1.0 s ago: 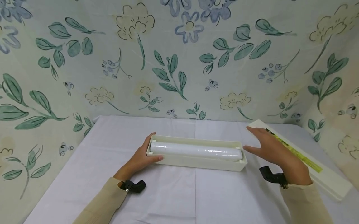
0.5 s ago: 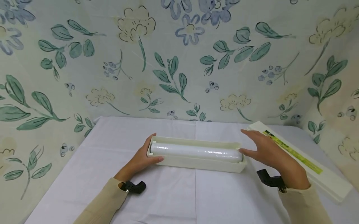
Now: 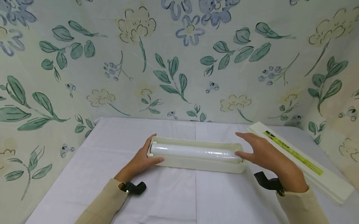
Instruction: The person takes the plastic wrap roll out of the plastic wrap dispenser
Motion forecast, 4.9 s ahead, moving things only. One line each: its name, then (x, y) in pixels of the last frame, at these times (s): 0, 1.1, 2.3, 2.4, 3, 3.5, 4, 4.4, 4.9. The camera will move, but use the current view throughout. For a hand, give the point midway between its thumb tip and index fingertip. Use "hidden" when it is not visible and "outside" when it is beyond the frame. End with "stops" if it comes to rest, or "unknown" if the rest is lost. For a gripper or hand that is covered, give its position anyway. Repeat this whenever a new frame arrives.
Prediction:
right hand: (239, 144) (233, 149) (228, 153) (228, 153) (227, 154) (225, 153) (221, 154) (219, 155) (218, 155)

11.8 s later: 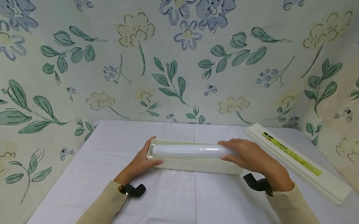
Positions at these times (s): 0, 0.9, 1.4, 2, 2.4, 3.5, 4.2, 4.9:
white plastic wrap roll: (200, 151) (204, 150) (207, 149) (211, 147) (213, 146) (220, 140) (223, 138) (228, 137)
right hand: (223, 152) (227, 151) (230, 149) (233, 148) (235, 147) (243, 143) (247, 142) (250, 141)

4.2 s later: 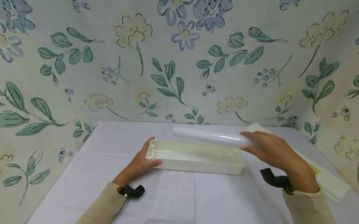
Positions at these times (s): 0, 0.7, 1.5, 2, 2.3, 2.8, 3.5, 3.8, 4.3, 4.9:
white plastic wrap roll: (222, 138) (226, 137) (229, 136) (231, 136) (232, 136) (233, 136) (236, 137) (237, 137) (239, 138) (241, 138)
right hand: (245, 142) (248, 141) (252, 140) (253, 141) (255, 140) (255, 140) (257, 141) (258, 142) (260, 143) (263, 142)

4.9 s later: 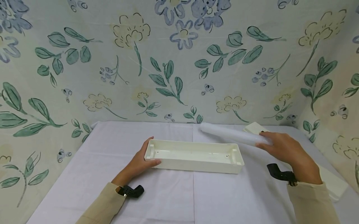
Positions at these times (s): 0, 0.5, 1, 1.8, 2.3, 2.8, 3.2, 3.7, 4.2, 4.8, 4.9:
right hand: (262, 141) (262, 142) (262, 143) (261, 146) (261, 146) (261, 148) (261, 149) (260, 150) (258, 148) (258, 151) (258, 151)

